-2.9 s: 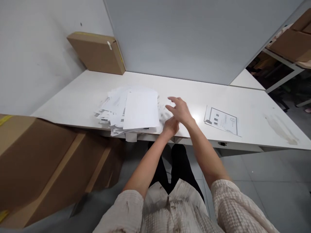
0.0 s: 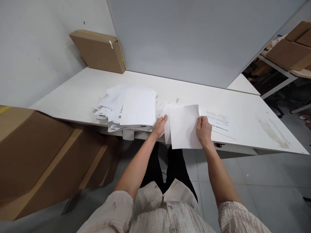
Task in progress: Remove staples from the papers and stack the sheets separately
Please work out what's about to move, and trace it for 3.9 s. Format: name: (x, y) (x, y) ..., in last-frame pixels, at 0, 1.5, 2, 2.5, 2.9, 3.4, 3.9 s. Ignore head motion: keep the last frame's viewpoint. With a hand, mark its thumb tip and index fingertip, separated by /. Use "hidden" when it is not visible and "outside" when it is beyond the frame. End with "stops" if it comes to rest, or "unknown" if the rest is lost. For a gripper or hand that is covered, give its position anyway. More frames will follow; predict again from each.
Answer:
certificate sheet with blank back: (185, 127) (186, 113) (190, 111) (186, 118) (185, 118) (193, 127) (192, 142)
left hand: (167, 115)/(172, 116) (174, 106)/(174, 111) (172, 106)/(172, 102) (172, 119)/(174, 117) (172, 120)/(173, 118) (176, 124)/(174, 125) (177, 124)/(177, 119)
right hand: (199, 118)/(196, 121) (197, 114)/(196, 114) (204, 108)/(202, 108) (188, 114)/(187, 116) (187, 115)/(187, 117) (201, 125)/(199, 119) (199, 136)/(196, 132)

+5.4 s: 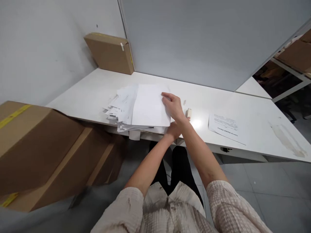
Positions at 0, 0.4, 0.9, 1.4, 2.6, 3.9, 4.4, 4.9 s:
double-sided sheet with gray border: (226, 127) (226, 127) (219, 134) (221, 130) (205, 133) (201, 155) (201, 144) (198, 143)
right hand: (165, 99)/(162, 94) (198, 114)/(197, 113) (215, 148)/(211, 142) (239, 131)/(235, 131) (219, 132)/(220, 130) (208, 145)/(207, 141) (208, 139)/(207, 135) (207, 138)/(206, 134)

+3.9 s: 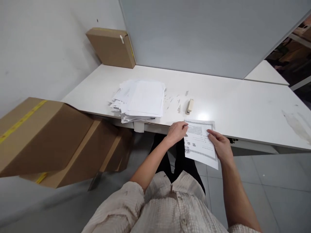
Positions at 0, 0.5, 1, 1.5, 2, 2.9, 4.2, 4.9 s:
certificate sheet with blank back: (146, 99) (146, 99) (146, 99) (146, 99) (146, 99) (146, 99) (149, 95) (158, 89)
double-sided sheet with gray border: (200, 142) (200, 133) (198, 132) (214, 131) (194, 112) (187, 113) (200, 109) (189, 109)
left hand: (188, 126)/(189, 125) (187, 118)/(189, 116) (184, 116)/(190, 109) (182, 115)/(188, 106) (159, 119)/(162, 114) (154, 105)/(152, 107) (148, 97)/(144, 100) (169, 106)/(166, 107)
right hand: (209, 135)/(208, 131) (209, 129)/(208, 125) (208, 128)/(207, 124) (227, 125)/(227, 120) (208, 108)/(208, 103) (196, 109)/(192, 107) (205, 107)/(198, 107) (198, 106)/(189, 107)

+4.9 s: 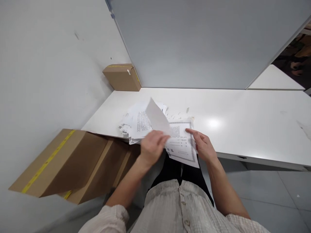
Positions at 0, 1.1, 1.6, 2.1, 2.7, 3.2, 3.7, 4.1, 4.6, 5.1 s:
certificate sheet with blank back: (157, 118) (216, 130) (219, 132) (219, 132) (214, 143) (202, 162) (200, 156) (198, 151) (213, 145) (222, 141)
double-sided sheet with gray border: (182, 142) (216, 133) (219, 133) (220, 133) (214, 144) (201, 162) (199, 156) (197, 151) (212, 145) hidden
left hand: (165, 137)/(164, 137) (204, 126)/(202, 125) (207, 123)/(199, 129) (197, 134)/(194, 126) (197, 139)/(197, 137) (193, 138)/(192, 134) (187, 136)/(187, 129) (185, 132)/(190, 125) (183, 133)/(190, 125) (156, 134)/(155, 126)
right hand: (193, 133)/(187, 131) (230, 133)/(230, 129) (234, 131)/(234, 127) (237, 129)/(232, 131) (225, 141)/(226, 146) (212, 157)/(208, 153) (208, 153)/(207, 152) (207, 148)/(206, 148) (222, 143)/(222, 143) unknown

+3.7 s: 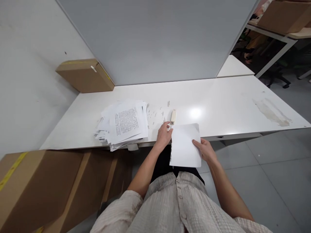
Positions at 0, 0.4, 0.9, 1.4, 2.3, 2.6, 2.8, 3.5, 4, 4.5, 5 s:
certificate sheet with blank back: (186, 145) (183, 141) (195, 132) (202, 127) (217, 115) stops
double-sided sheet with gray border: (185, 146) (183, 142) (194, 133) hidden hidden hidden hidden hidden hidden hidden hidden
sheet with dense text: (126, 122) (126, 122) (126, 122) (126, 122) (172, 135) (174, 139) (173, 140) (169, 140) (172, 142) (176, 125) (175, 126)
white sheet with corner mark: hidden hidden hidden hidden (129, 121) (129, 121) (131, 119) (147, 122) (168, 142) (175, 126) (174, 126)
left hand: (172, 129)/(171, 123) (169, 126)/(172, 118) (167, 128)/(173, 118) (139, 134)/(136, 126) (140, 142)/(139, 134) (133, 139)/(135, 133) (130, 136)/(133, 135) (141, 146)/(146, 141) (169, 164)/(173, 160) (166, 129)/(163, 121) (165, 129)/(166, 127)
right hand: (192, 140)/(192, 140) (190, 137)/(189, 136) (202, 129)/(202, 129) unknown

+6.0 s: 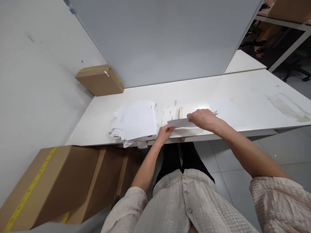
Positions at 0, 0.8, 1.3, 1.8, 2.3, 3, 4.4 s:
sheet with dense text: (184, 122) (199, 119) (194, 139) (193, 140) (193, 139) hidden hidden
white sheet with corner mark: (183, 123) (199, 119) (194, 138) (193, 140) (193, 138) hidden (224, 111)
plain white sheet: (140, 120) (140, 120) (140, 120) (140, 120) (140, 120) (140, 120) (160, 130)
left hand: (174, 127)/(176, 126) (179, 122)/(180, 119) (180, 133)/(179, 138) (176, 123)/(179, 116) (174, 124)/(180, 117) (174, 131)/(179, 124) (167, 149)/(169, 146)
right hand: (191, 120)/(192, 122) (199, 124)/(198, 124) (199, 137)/(197, 137) (197, 139)/(197, 139) (196, 137)/(196, 137) unknown

